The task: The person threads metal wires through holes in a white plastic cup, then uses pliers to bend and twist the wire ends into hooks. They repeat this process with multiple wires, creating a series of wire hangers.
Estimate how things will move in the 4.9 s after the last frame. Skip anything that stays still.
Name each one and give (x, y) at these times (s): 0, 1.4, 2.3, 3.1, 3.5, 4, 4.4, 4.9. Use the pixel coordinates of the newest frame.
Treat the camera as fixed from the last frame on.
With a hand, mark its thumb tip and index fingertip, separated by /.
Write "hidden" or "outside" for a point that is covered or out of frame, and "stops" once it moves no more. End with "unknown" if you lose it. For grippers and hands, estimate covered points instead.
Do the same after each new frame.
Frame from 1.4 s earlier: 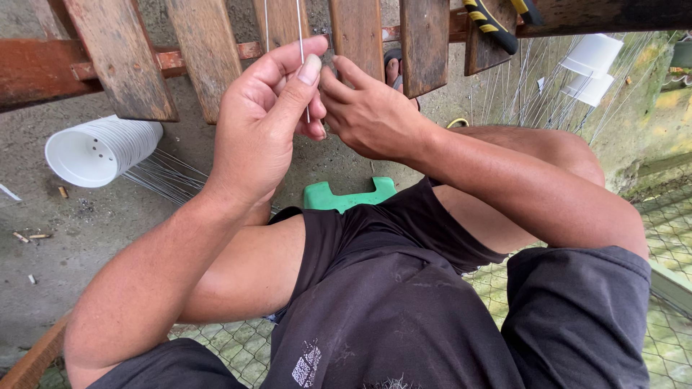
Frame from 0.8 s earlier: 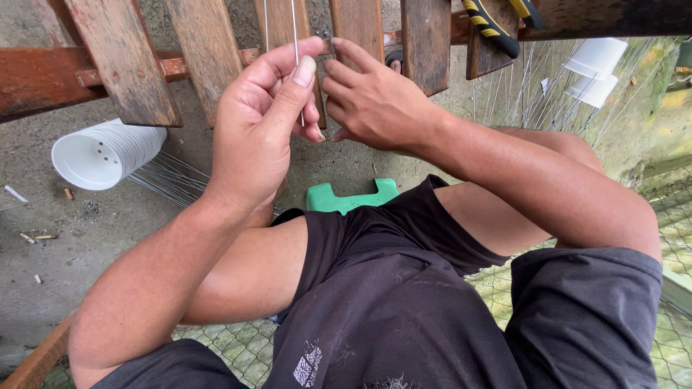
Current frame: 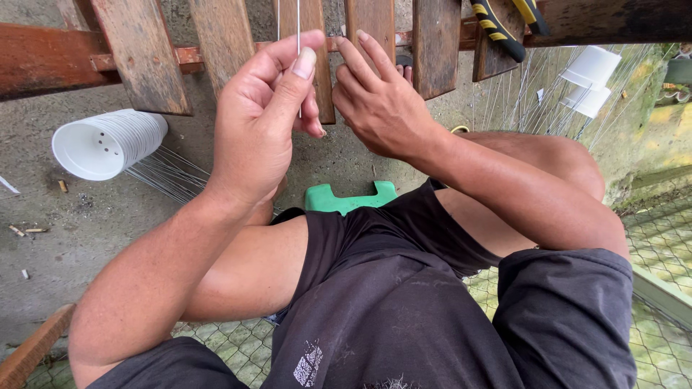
pliers with yellow and black handles: (502, 19) (502, 19) hidden (419, 83) (395, 76) (393, 80) (395, 81) (394, 86)
straight metal wire: (298, 43) (333, 28) (331, 46) (339, 39) (341, 42) (342, 47) stops
thin metal wire: hidden (357, 27) (361, 45) stops
left hand: (304, 62)/(322, 41) (351, 93)/(357, 73) (337, 81)/(352, 69) (343, 88)/(358, 85) stops
right hand: (348, 110)/(349, 82) (374, 112)/(377, 102) unknown

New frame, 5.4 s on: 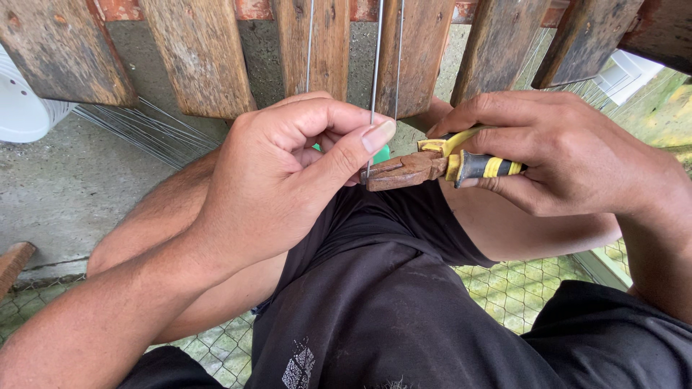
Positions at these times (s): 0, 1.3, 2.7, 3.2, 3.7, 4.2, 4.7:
pliers with yellow and black handles: (444, 162) (443, 160) (441, 159) (442, 158) (437, 150) (446, 134) (446, 125)
straight metal wire: (375, 79) (370, 67) (364, 66) (366, 63) (362, 47) (365, 35) (359, 28)
left hand: (377, 137)/(389, 131) (374, 132)/(385, 127) (371, 129)/(379, 124) (372, 128)/(379, 122) (368, 110)/(370, 107) (368, 100)/(368, 102) (367, 88)/(368, 87)
right hand: (492, 171)/(453, 149) (478, 180)/(458, 154) (477, 178)/(453, 152) (474, 178)/(459, 153) (468, 162)/(469, 137) (448, 118)/(492, 115) (467, 96)/(504, 93)

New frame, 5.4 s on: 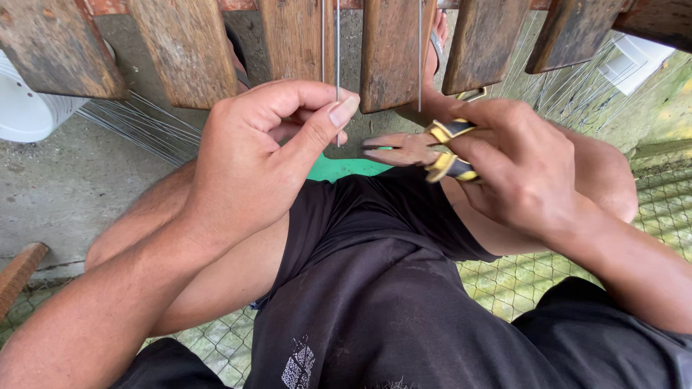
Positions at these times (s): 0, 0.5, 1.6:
pliers with yellow and black handles: (441, 150) (435, 164) (424, 152)
straight metal wire: (337, 65) (342, 46) outside
left hand: (341, 113)/(349, 102) (347, 103)/(349, 90) (336, 84)/(328, 66)
right hand: (437, 160)/(444, 137) (453, 193)/(456, 208) (451, 162)/(447, 180)

